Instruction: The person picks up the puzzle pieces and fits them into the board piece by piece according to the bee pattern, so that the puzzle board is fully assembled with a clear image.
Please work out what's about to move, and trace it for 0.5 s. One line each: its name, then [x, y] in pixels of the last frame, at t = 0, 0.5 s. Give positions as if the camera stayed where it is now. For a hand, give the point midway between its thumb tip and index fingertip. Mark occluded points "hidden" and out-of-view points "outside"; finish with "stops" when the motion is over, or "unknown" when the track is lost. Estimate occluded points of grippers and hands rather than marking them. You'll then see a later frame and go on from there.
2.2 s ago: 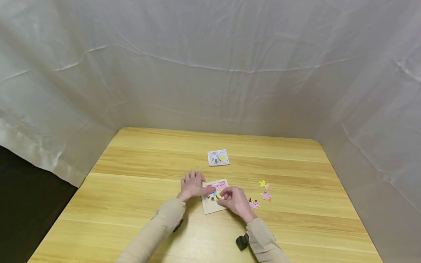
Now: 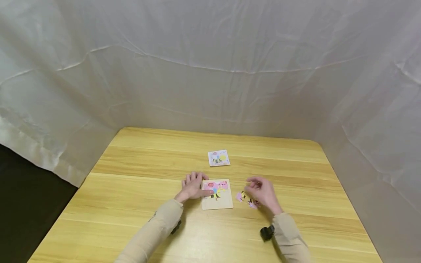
right hand: [247, 185] [267, 185]

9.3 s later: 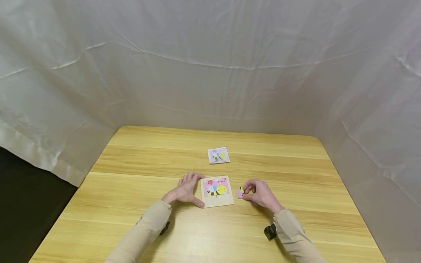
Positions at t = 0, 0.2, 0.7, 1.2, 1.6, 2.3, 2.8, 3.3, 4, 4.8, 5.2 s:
pink corner puzzle piece with striped bee tail: [241, 193] [241, 192] [240, 191] [234, 186] [229, 184] [220, 191] [214, 195] [214, 195] [215, 195] [213, 199] [213, 199]
left hand: [206, 191] [206, 191] [206, 191] [206, 191] [206, 191] [207, 191] [208, 190] [208, 190] [209, 183] stops
right hand: [245, 193] [245, 194] [243, 192] [237, 188] [233, 187] [223, 192] [217, 196] [215, 197] [218, 196] [218, 205] [218, 205]

